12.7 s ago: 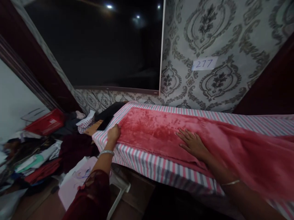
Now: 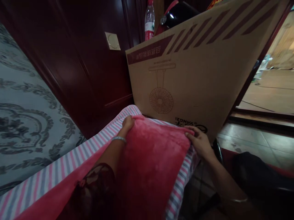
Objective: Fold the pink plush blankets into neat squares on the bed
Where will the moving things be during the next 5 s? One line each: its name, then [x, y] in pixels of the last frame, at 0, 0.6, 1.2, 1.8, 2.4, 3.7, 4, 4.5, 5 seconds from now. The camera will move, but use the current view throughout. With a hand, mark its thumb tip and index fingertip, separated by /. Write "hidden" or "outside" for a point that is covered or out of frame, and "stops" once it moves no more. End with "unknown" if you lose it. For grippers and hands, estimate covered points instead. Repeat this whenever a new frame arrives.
pink plush blanket: [138, 177] [141, 170] [128, 184] [131, 182] [132, 175] [113, 197] [109, 197] [94, 213] [92, 215]
left hand: [134, 119]/[133, 120] [137, 121]/[136, 122] [126, 128]/[123, 130] [131, 126]/[126, 126] [130, 123]/[127, 126] [115, 139]/[112, 140] [107, 138]/[105, 140] [95, 153]/[91, 155] [91, 152]/[90, 153]

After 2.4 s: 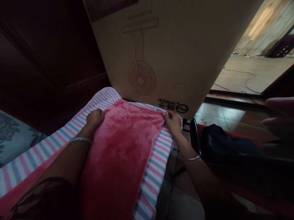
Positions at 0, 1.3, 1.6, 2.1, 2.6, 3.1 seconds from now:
pink plush blanket: [113, 168] [88, 199] [84, 200] outside outside outside
left hand: [105, 111]/[102, 115] [86, 132]/[82, 134] [74, 133]/[73, 135] [57, 155]/[53, 157] [50, 155]/[51, 156] unknown
right hand: [164, 113]/[164, 114] [164, 115]/[164, 114] [165, 115]/[164, 114] [165, 115]/[165, 114] [167, 116]/[167, 115] [167, 118]/[168, 116]

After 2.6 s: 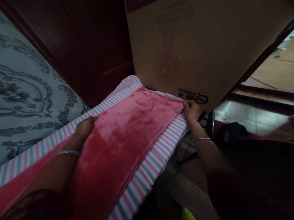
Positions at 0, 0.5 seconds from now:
pink plush blanket: [103, 159] [72, 188]
left hand: [94, 119]/[93, 120] [38, 201]/[51, 182]

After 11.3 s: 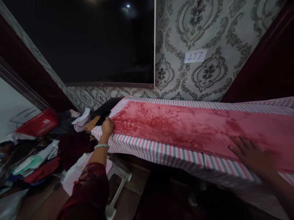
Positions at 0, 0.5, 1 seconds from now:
left hand: [112, 121]/[111, 121] [126, 119]/[124, 113] [134, 114]/[132, 111]

